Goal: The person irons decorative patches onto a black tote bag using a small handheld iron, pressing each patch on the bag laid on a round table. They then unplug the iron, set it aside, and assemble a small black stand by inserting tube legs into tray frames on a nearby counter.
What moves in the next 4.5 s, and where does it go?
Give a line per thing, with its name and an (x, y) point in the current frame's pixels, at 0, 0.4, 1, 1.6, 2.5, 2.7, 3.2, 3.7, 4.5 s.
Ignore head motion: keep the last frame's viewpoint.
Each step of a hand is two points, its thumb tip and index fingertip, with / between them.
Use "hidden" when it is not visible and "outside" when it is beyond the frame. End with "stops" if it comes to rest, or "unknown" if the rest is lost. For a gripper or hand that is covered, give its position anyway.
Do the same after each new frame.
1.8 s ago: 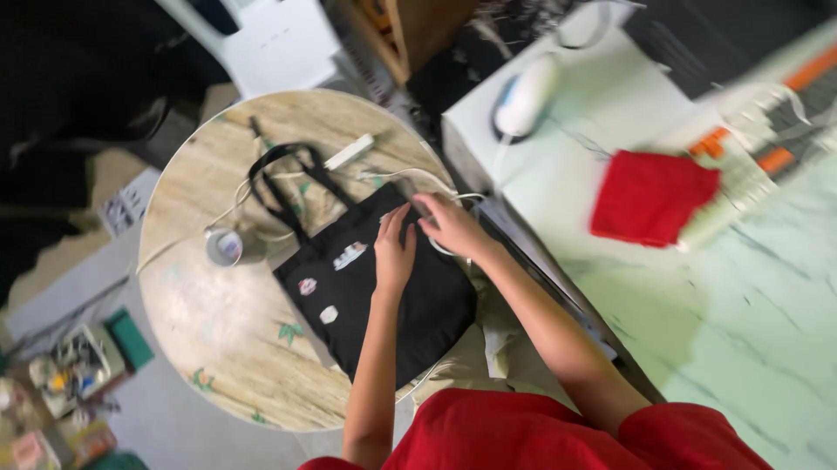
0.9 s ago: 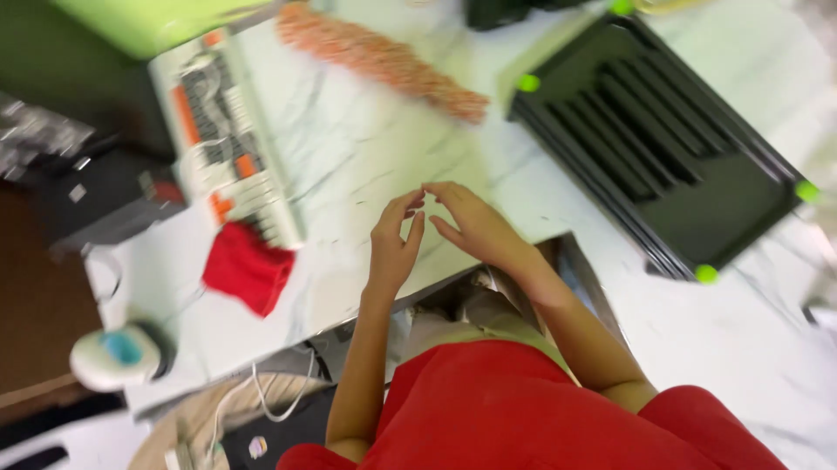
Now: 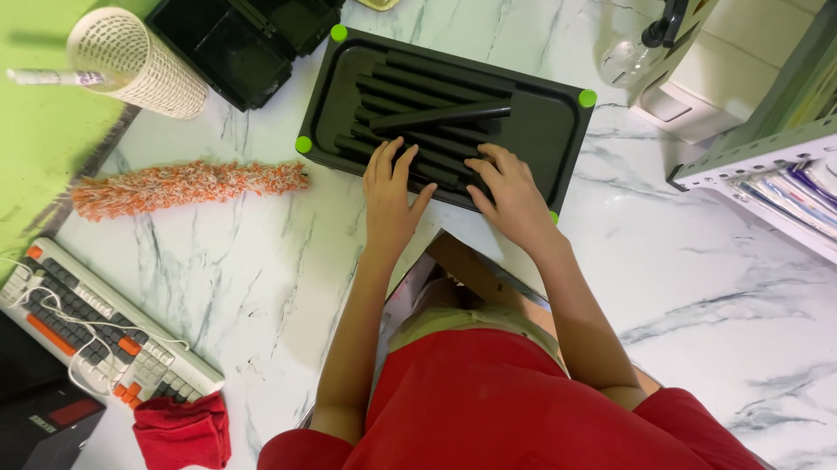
bundle of black tubes: (425, 120) (425, 118) (429, 120) (419, 135) (361, 122) (329, 110) (275, 55) (265, 59) (255, 52)
left hand: (432, 186)/(414, 148) (437, 185)/(390, 115) (432, 178)/(415, 97) (408, 165)/(423, 98) (359, 134)/(368, 105) (309, 122)/(315, 95) (249, 69)/(234, 15) (234, 75)/outside (269, 82)/(232, 32)
right hand: (471, 190)/(471, 159) (441, 154)/(444, 109) (427, 148)/(451, 70) (425, 141)/(425, 82) (366, 144)/(359, 84) (315, 132)/(308, 77) (240, 49)/(254, 23) (224, 32)/(243, 5) (260, 62)/(250, 25)

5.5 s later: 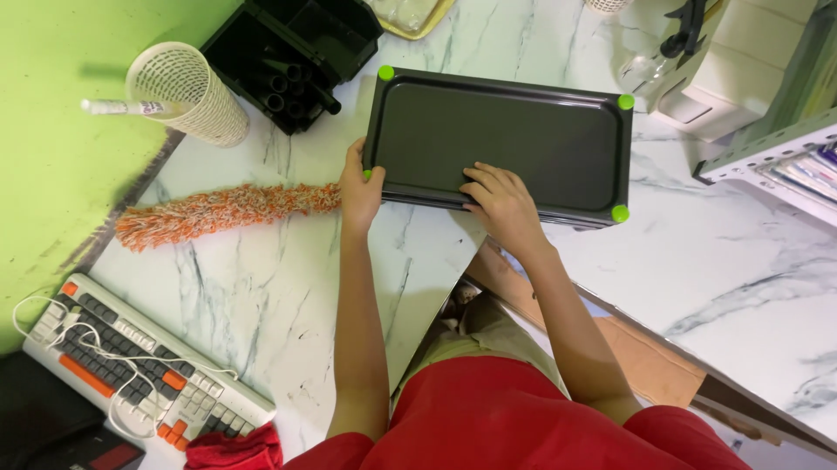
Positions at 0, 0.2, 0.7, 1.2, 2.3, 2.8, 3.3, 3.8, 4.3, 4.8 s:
black tray with green caps: (500, 144) (499, 149) (496, 145) (494, 144) (315, 264) (244, 274) (229, 279) stops
left hand: (375, 169)/(364, 141) (377, 176)/(364, 136) (377, 180)/(367, 137) (377, 176)/(365, 136) (197, 342)/(176, 329) (285, 310)/(261, 294) (329, 254)/(321, 235) (388, 180)/(370, 160) (385, 162)/(372, 154) (381, 156)/(373, 148)
right hand: (465, 207)/(465, 189) (467, 207)/(465, 195) (600, 196)/(627, 177) (615, 195)/(628, 184) (407, 282)/(395, 245) (338, 330)/(331, 319) (350, 301)/(345, 303) (491, 189)/(489, 176) (608, 197)/(620, 187) (615, 192)/(624, 184)

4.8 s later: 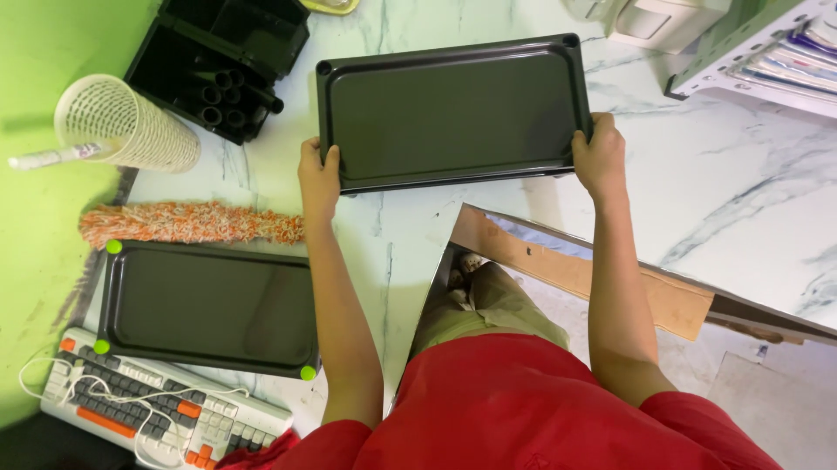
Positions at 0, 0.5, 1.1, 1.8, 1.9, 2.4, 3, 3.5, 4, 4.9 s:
plain black tray: (452, 112) (450, 111) (468, 108) (682, 188) (696, 196) (707, 193) (723, 174) stops
left hand: (334, 147)/(325, 140) (335, 162)/(324, 129) (346, 166)/(336, 127) (574, 193)/(575, 141) (597, 197)/(599, 146) (613, 190)/(611, 153) (591, 193)/(602, 168) (391, 179)/(386, 158) (237, 146)/(202, 120) (267, 85)/(243, 65)
right hand: (582, 132)/(591, 121) (573, 139)/(569, 120) (601, 143)/(601, 123) (823, 252)/(836, 241) (835, 261)/outside outside (677, 187)/(679, 160) (426, 180)/(407, 162) (293, 149)/(276, 142) (285, 47)/(279, 27)

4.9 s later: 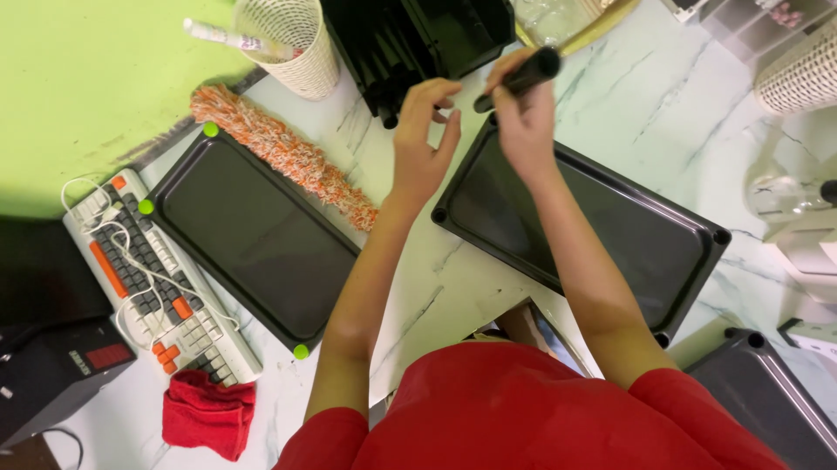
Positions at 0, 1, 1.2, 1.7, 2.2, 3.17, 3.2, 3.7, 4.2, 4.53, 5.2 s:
black tube leg: (518, 80) (512, 75) (513, 87) (516, 79) (510, 88) (510, 86) (509, 86) (510, 86) (510, 86) (508, 87) (507, 97)
left hand: (456, 113)/(450, 86) (501, 134)/(495, 111) (498, 135)/(491, 112) (499, 134)/(493, 108) (498, 135)/(490, 109) (498, 134)/(491, 117) (498, 135)/(491, 118) (497, 132)/(490, 117) (498, 131)/(491, 111) (490, 138)/(489, 115) (404, 119)/(389, 92)
right hand: (495, 89)/(505, 71) (484, 77)/(502, 91) (491, 72)/(501, 96) (488, 79)/(507, 90) (492, 71)/(499, 93) (483, 86)/(502, 100) (483, 86)/(501, 101) (481, 86)/(499, 99) (479, 88)/(502, 101) (486, 80)/(499, 101) (479, 136)/(514, 102)

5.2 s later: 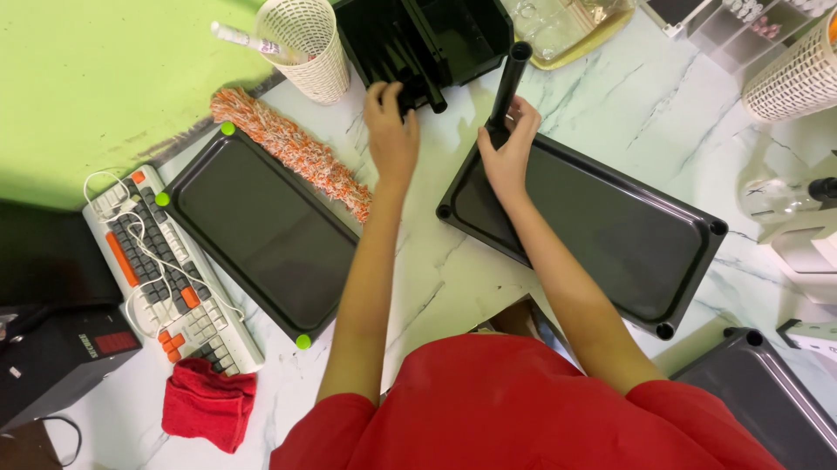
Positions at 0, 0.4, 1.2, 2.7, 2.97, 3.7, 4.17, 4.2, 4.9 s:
plain black tray: (582, 228) (582, 228) (582, 228) (586, 225) (589, 223) (583, 222) (586, 217) stops
black tube leg: hidden (388, 97) (419, 191) (444, 198) (443, 193) (437, 195) (435, 189) (437, 191) (447, 193)
left hand: (411, 112)/(397, 85) (390, 95)/(382, 78) (412, 151)/(397, 137) (460, 231)/(458, 204) (466, 231)/(457, 202) (459, 234)/(456, 213) (474, 235)/(462, 200) (474, 235)/(462, 203) (474, 227)/(464, 195)
right hand: (481, 129)/(514, 96) (475, 167)/(481, 145) (416, 186)/(411, 149) (425, 195)/(422, 192) (422, 220)/(416, 215) (418, 189)/(442, 206) (425, 219)/(447, 209) (425, 217)/(451, 206) (423, 186)/(441, 197)

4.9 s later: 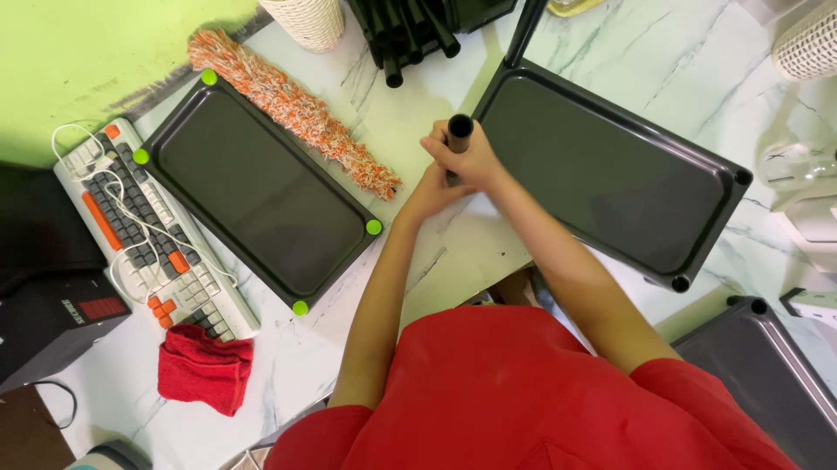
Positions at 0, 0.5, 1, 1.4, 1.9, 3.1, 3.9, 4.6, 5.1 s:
plain black tray: (602, 175) (606, 167) (608, 170) (608, 170) (608, 170) (592, 157) (560, 157) stops
black tube leg: (456, 148) (466, 128) (467, 127) (469, 117) stops
black tube leg: hidden hidden hidden (397, 72) (422, 104) (784, 229) (784, 165) (795, 159) (766, 167)
left hand: (476, 190)/(467, 156) (478, 174)/(471, 148) (438, 153)/(438, 120) (401, 86)/(404, 63) (439, 98)/(420, 76) (609, 251)/(629, 246) (706, 199)/(726, 166) (708, 193)/(719, 172) (696, 183)/(717, 169)
right hand: (425, 143)/(444, 156) (438, 113)/(456, 134) (434, 121)/(447, 124) (459, 156)/(483, 112) (491, 161)/(508, 130) (753, 215)/(777, 212) (751, 168)/(813, 153) (753, 145)/(758, 167) (762, 141)/(748, 169)

